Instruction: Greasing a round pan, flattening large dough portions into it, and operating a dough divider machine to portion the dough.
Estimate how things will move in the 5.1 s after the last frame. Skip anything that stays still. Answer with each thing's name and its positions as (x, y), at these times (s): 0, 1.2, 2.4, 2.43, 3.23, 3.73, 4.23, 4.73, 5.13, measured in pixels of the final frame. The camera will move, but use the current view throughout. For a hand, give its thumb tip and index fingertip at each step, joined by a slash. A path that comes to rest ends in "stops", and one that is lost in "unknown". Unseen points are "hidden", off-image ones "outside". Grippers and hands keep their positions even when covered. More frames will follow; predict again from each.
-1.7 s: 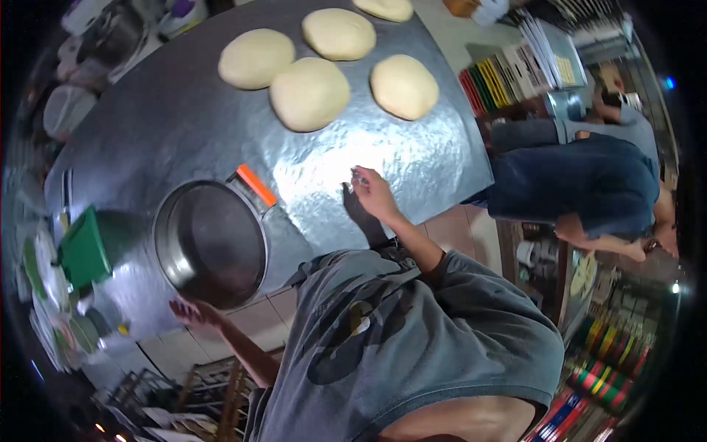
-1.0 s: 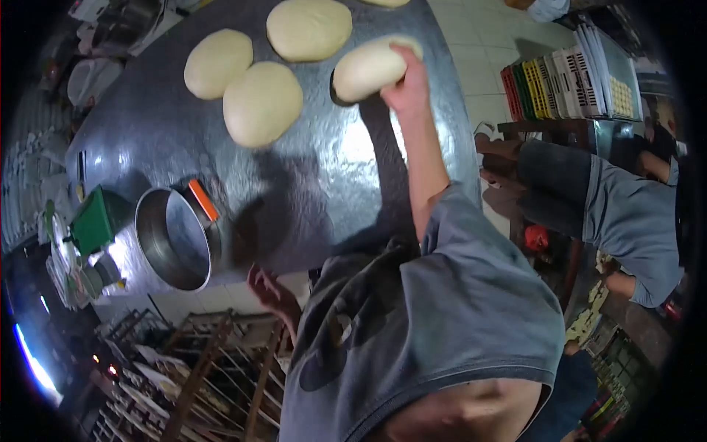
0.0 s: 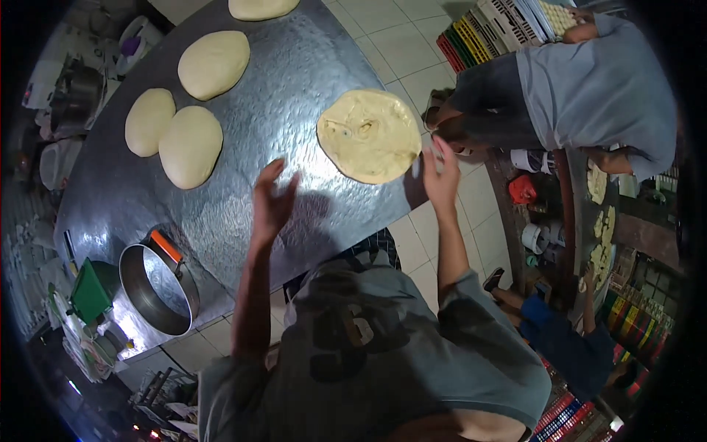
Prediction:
large dough portion: (369, 136) (361, 147) (299, 214) (301, 211) (299, 200) (302, 201) (302, 202) (305, 196) (295, 204)
left hand: (295, 179)/(281, 162) (330, 170)/(310, 133) (257, 186)/(251, 175) (256, 170)/(248, 159) (282, 132)/(279, 112) (302, 163)/(298, 135) (329, 208)/(326, 180) (322, 234)/(318, 208) (315, 223)/(311, 205)
right hand: (428, 150)/(437, 138) (404, 117)/(421, 93) (315, 170)/(326, 168) (317, 152)/(328, 149) (286, 137)/(287, 120) (307, 157)/(302, 138) (287, 184)/(289, 156) (289, 227)/(282, 200) (276, 240)/(261, 210)

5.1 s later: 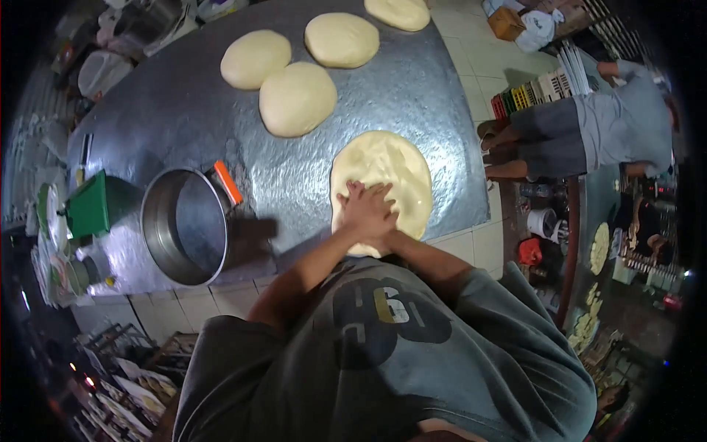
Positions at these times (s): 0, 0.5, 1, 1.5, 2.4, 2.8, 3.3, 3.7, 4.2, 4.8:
large dough portion: (381, 188) (375, 187) (375, 190) (374, 191) (379, 182) (377, 190) (382, 188) (396, 207) (313, 259) (130, 269)
left hand: (396, 211)/(394, 195) (351, 182)/(354, 165) (382, 163)/(382, 138) (415, 166)/(421, 144) (438, 211)/(435, 194) (420, 194)/(418, 175) (352, 136)/(330, 133) (394, 202)/(382, 183) (258, 303)/(258, 294) (129, 302)/(126, 298)
right hand: (363, 212)/(357, 180) (313, 189)/(304, 165) (367, 142)/(346, 123) (403, 143)/(382, 127) (389, 200)/(390, 174) (401, 201)/(402, 174) (431, 148)/(441, 143) (418, 179)/(437, 144) (368, 208)/(362, 189) (148, 200)/(154, 198)

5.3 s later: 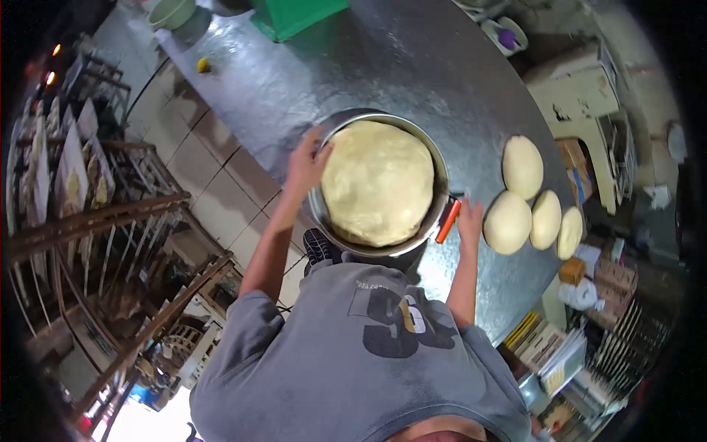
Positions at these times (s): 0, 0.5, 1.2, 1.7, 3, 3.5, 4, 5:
large dough portion: (377, 183) (390, 213) (315, 328) (287, 369) (231, 331) hidden hidden hidden
round metal pan with orange handle: (378, 183) (396, 205) (316, 329) (283, 375) (216, 349) stops
steel dough divider lever: hidden hidden hidden hidden (57, 260) (27, 269) (192, 392) (208, 372)
left hand: (332, 146)/(321, 130) (333, 209)/(327, 190) (291, 356)/(296, 346) (280, 392)/(280, 387) (236, 394)/(239, 394) (225, 374)/(227, 369) (242, 403)/(248, 398) (249, 406)/(251, 411)
right hand: (466, 197)/(473, 200) (467, 199)/(470, 194) (345, 288)/(353, 285) (297, 340)/(304, 337) (255, 345)/(255, 341) unknown

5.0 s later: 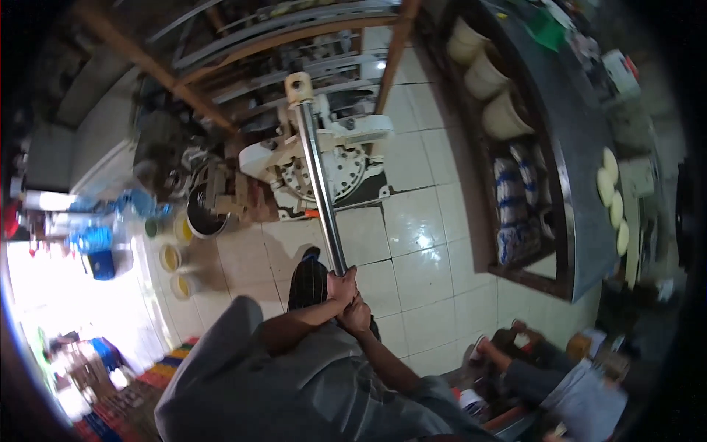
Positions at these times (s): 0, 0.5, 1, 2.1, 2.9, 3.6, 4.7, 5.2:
large dough portion: hidden hidden hidden hidden hidden (333, 197) (417, 367) (435, 438)
round metal pan with orange handle: (318, 199) (318, 199) (318, 199) (318, 199) (318, 199) (340, 189) (430, 387) outside
steel dough divider lever: (321, 193) (316, 205) (307, 198) (256, 168) outside (190, 37) hidden hidden
left hand: (354, 269)/(353, 278) (353, 183)/(349, 168) (321, 216)/(343, 218) (327, 224)/(328, 226) unknown
right hand: (336, 303)/(353, 291) (340, 303)/(352, 293) (334, 290)/(344, 282) (324, 247)/(329, 243) (309, 360)/(313, 344) (346, 209)/(356, 212) (407, 404)/(401, 401) outside

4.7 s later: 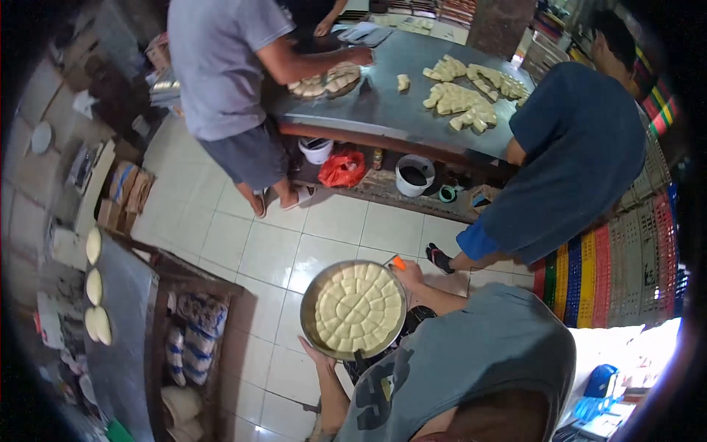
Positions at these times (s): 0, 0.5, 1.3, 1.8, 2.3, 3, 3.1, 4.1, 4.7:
large dough portion: (357, 307) (379, 171) (373, 49) (353, 28) (329, 26) (322, 42) (321, 43) hidden hidden
round metal pan with orange handle: (353, 309) (377, 172) (371, 50) (350, 24) (327, 22) (320, 36) (319, 37) (276, 38) (265, 59)
small dough piece: hidden (276, 58) (276, 58) (276, 58) (276, 58) (281, 65) (280, 66) (270, 88) (270, 88)
left hand: (299, 336)/(319, 322) (305, 185)/(329, 183) (319, 76)/(333, 80) (317, 58)/(329, 63) (306, 58)/(307, 62) (285, 72)/(281, 74) (283, 72)/(279, 71) (283, 90)/(279, 92) (294, 104)/(287, 106)
right hand: (390, 266)/(396, 267) (442, 168)/(442, 176) (420, 43)/(417, 49) (379, 9)/(379, 13) (351, 6)/(355, 11) (361, 35)/(360, 37) (360, 36)/(359, 38) (277, 66)/(277, 60) (281, 94)/(278, 88)

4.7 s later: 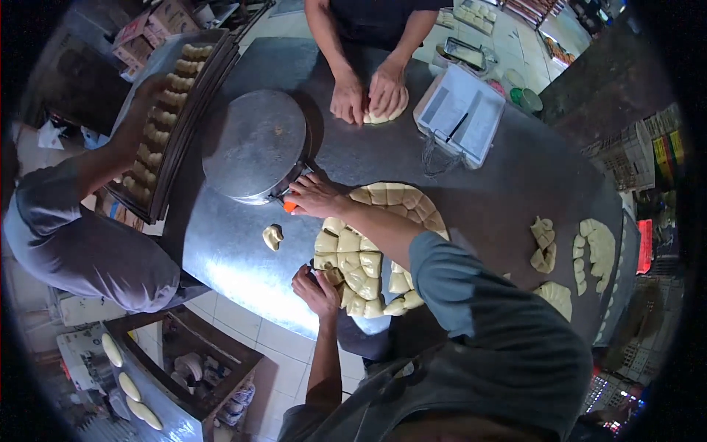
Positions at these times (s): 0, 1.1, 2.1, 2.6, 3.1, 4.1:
round metal pan with orange handle: (255, 146) (243, 136) (239, 108) (245, 64) (406, 314) outside
left hand: (318, 273)/(307, 268) (327, 268)/(314, 263) (324, 267)/(312, 262) (325, 269)/(310, 264) (315, 271)/(309, 258) outside
right hand: (295, 217)/(288, 198) (274, 189)/(281, 171) (260, 127)/(248, 110) (255, 92)/(255, 79) unknown

